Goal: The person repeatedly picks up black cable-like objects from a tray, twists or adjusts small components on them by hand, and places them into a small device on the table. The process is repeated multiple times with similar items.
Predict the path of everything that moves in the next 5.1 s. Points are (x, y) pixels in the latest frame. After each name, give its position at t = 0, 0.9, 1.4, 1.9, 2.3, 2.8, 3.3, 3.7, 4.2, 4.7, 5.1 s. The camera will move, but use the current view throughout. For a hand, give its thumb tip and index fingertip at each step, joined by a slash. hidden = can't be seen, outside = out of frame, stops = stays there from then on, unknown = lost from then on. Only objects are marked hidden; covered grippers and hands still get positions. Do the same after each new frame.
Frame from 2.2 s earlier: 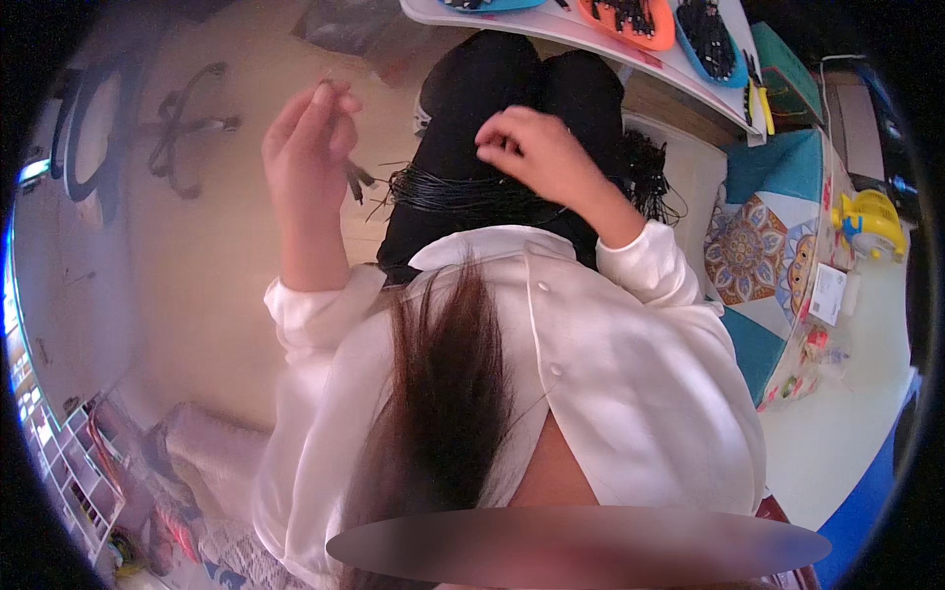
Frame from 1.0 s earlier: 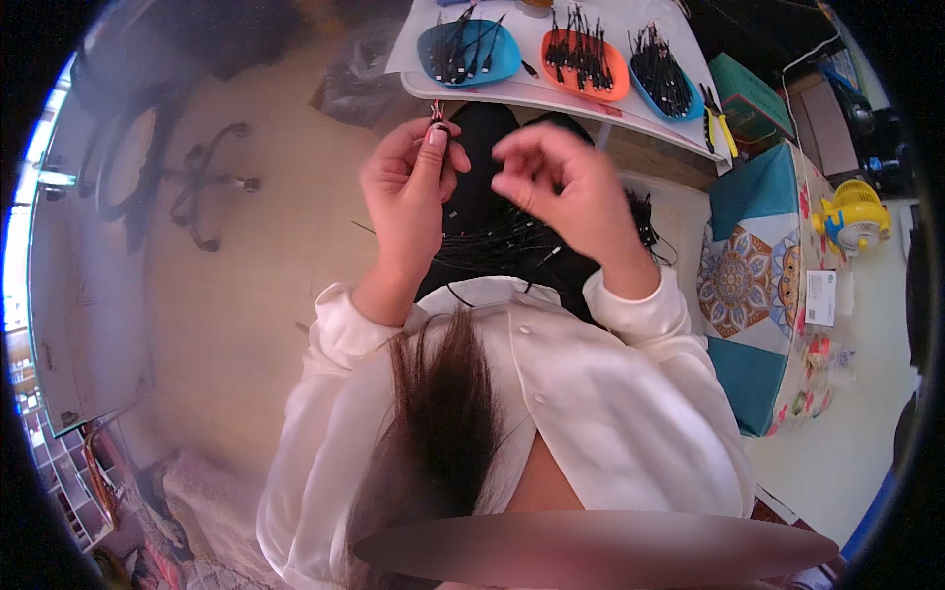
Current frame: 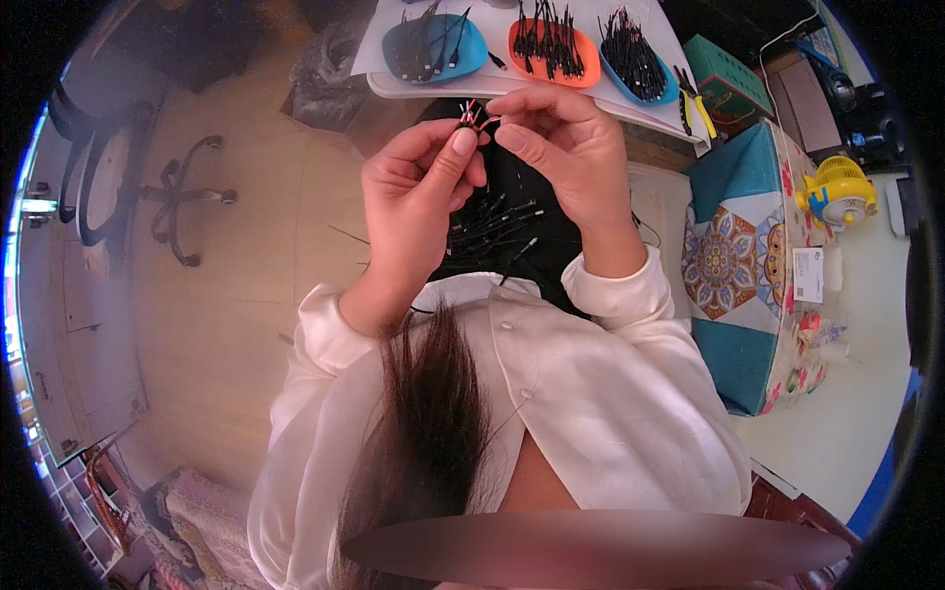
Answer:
bundle of black cables: (468, 125) (506, 163) (506, 174) (503, 180) (508, 183) (495, 170) (495, 183) (501, 190) (505, 197) (519, 205) (516, 214)
left hand: (465, 135)/(482, 131) (493, 173)/(508, 183) (497, 181)/(515, 191) (497, 186)/(516, 195) (507, 188)/(521, 196) (494, 176)/(501, 186) (489, 188)/(495, 203) (497, 202)/(500, 214) (494, 205)/(498, 197) (496, 226)/(510, 206) (509, 225)/(515, 231)
right hand: (503, 129)/(499, 113) (526, 145)/(510, 135) (514, 153)/(503, 160) (509, 164)/(501, 170) (515, 163)/(510, 168) (517, 144)/(521, 165) (533, 182)/(521, 143) (528, 197)/(524, 177) (530, 205)/(527, 185) (530, 214)/(528, 218) (550, 220)/(546, 205)

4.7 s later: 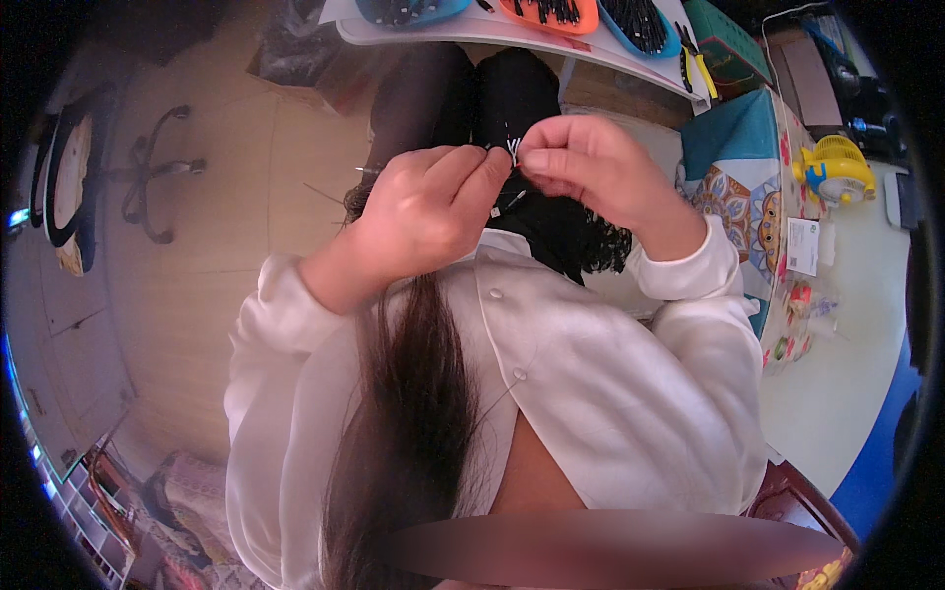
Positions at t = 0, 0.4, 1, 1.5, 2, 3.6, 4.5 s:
bundle of black cables: (511, 156) (508, 167) (495, 175) (476, 171) (491, 174) (509, 193) (505, 127)
left hand: (485, 180)/(501, 158) (500, 179)/(506, 186) (488, 180)/(497, 188) (466, 170)/(480, 163) (474, 172)/(486, 167) (484, 191)/(505, 184) (497, 138)/(509, 123)
right hand: (524, 167)/(521, 171) (548, 174)/(545, 158) (529, 190)/(524, 153) (552, 128)/(561, 113) (516, 180)/(521, 155) (527, 194)/(532, 179) (522, 133)/(537, 107)

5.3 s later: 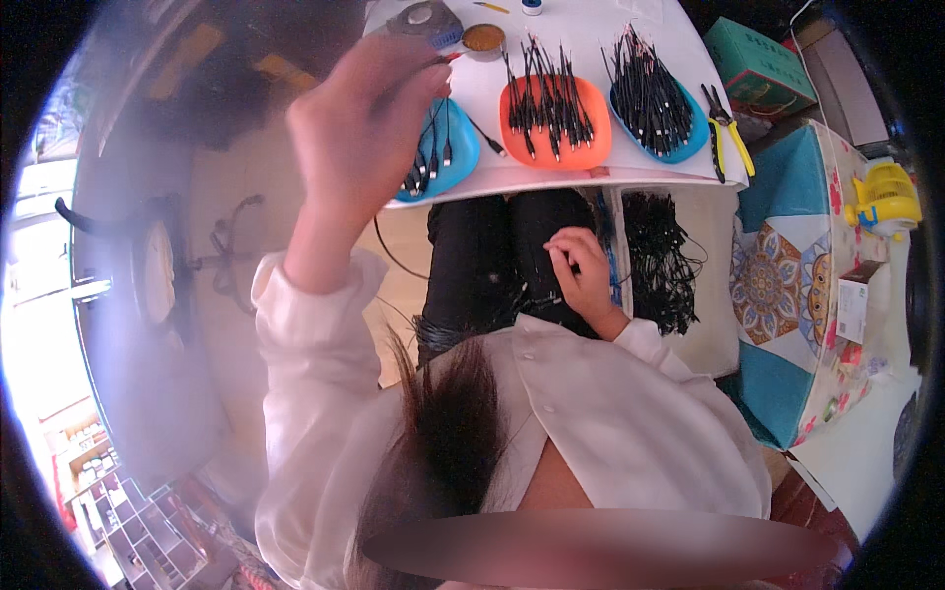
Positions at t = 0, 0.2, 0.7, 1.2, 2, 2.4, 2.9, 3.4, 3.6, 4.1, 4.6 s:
bundle of black cables: (443, 62) (467, 38) (458, 39) (458, 37) (457, 38) (361, 71) (362, 74) (361, 74) (360, 74) (366, 122) (781, 316)
left hand: (430, 75)/(425, 63) (467, 42)/(465, 31) (454, 37)/(454, 33) (448, 32)/(450, 34) (451, 31)/(453, 29) (385, 29)/(380, 24) (391, 27)/(388, 23) (393, 27)/(391, 22) (392, 26)/(391, 21) (390, 40)/(395, 28) (763, 281)/(783, 182)
right hand: (555, 249)/(552, 245) (550, 251)/(550, 246) (546, 253)/(548, 248) (546, 258)/(549, 250) (546, 259)/(548, 250) (545, 253)/(548, 247) (546, 253)/(548, 247) (545, 254)/(549, 248) (547, 252)/(549, 247) (552, 240)/(555, 237) (775, 329)/(758, 289)

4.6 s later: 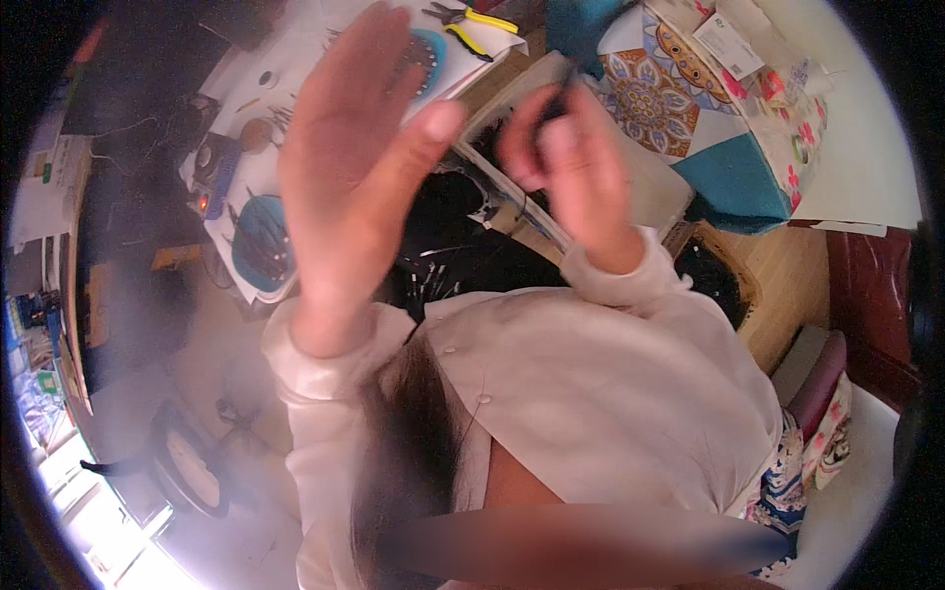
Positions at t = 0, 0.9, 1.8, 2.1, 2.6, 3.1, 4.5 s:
short black connector cable: hidden hidden (229, 261) (244, 272) (255, 245) (294, 206) (334, 303)
short black connector cable: hidden hidden (281, 146) (281, 146) (307, 141) (292, 175) (327, 316)
left hand: (433, 107)/(381, 30) (256, 272)/(254, 267) (213, 265)/(213, 254) (227, 279)/(238, 265) (260, 249)/(271, 240) (276, 192)/(283, 176) (335, 314)/(339, 296)
right hand: (553, 120)/(514, 109) (462, 179)/(472, 178) (310, 188)/(312, 183) (303, 180)/(301, 173) (310, 147)/(325, 134) (322, 182)/(324, 170) (334, 296)/(326, 282)

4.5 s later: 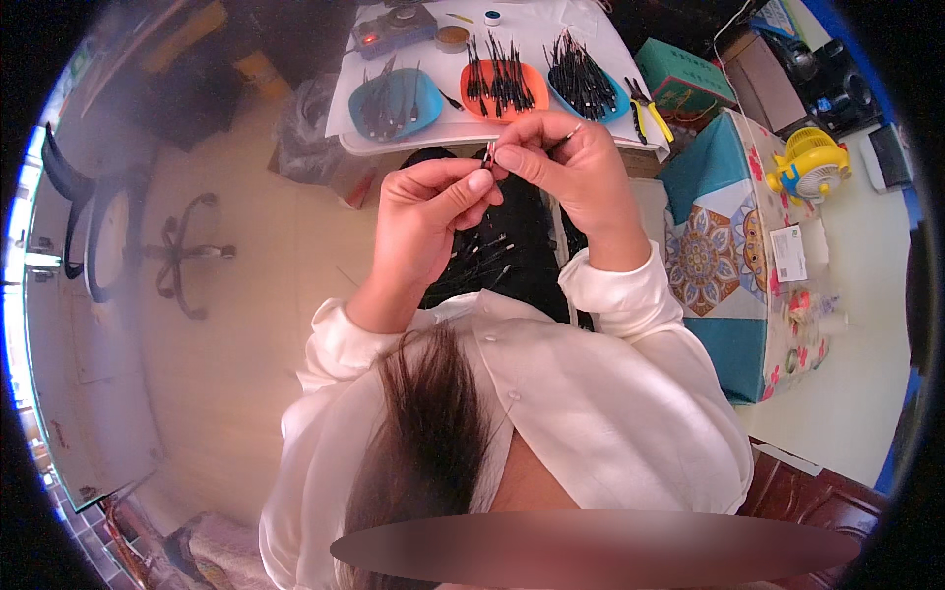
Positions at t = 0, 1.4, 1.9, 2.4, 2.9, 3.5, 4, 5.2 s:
short black connector cable: (487, 165) (478, 216) (475, 215) (476, 230) (469, 219) (473, 230) (435, 188) (480, 200)
short black connector cable: (490, 162) (477, 216) (473, 217) (472, 231) (465, 222) (469, 231) (436, 190) hidden
short black connector cable: (558, 143) (538, 198) (539, 207) (526, 211) (533, 237) (531, 222) (499, 184) hidden
left hand: (481, 172)/(495, 166) (465, 220)/(482, 224) (466, 218)/(481, 215) (465, 230)/(479, 232) (462, 224)/(474, 215) (465, 235)/(476, 224) (432, 197)/(441, 183) (478, 207)/(486, 197)
right hand: (500, 159)/(497, 148) (490, 211)/(484, 193) (488, 212)/(483, 203) (487, 222)/(481, 215) (482, 226)/(484, 216) (490, 217)/(484, 214) (501, 197)/(485, 185) (492, 195)/(492, 190)

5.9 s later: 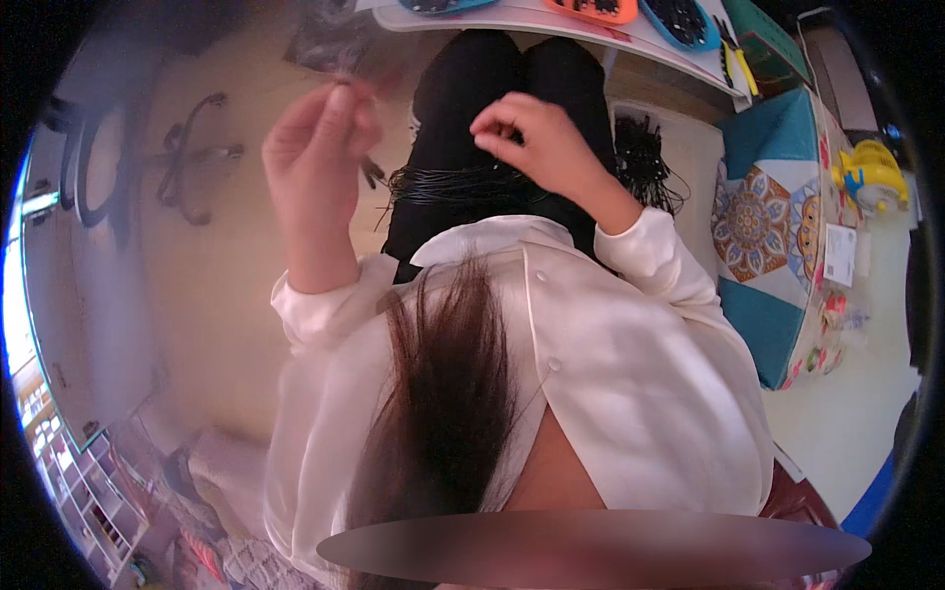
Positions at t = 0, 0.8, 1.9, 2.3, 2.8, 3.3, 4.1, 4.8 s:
short black connector cable: (369, 170) (399, 129) (500, 216) (486, 101) (512, 117) (508, 126) (531, 164) (536, 169)
long black cable: hidden (467, 170) (497, 252) (501, 132) (518, 122) (518, 134) (512, 227) (514, 241)
left hand: (337, 96)/(355, 83) (371, 92)/(393, 86) (497, 231)/(503, 235) (479, 116)/(496, 107) (507, 130)/(521, 122) (499, 136)/(520, 137) (529, 176)/(542, 172) (531, 172)/(545, 175)
right hand: (480, 140)/(478, 129) (545, 234)/(544, 225) (506, 110)/(487, 112) (515, 123)/(518, 112) (533, 118)/(529, 108) (548, 121)/(535, 115) (555, 136)/(537, 132) (548, 148)/(534, 147)

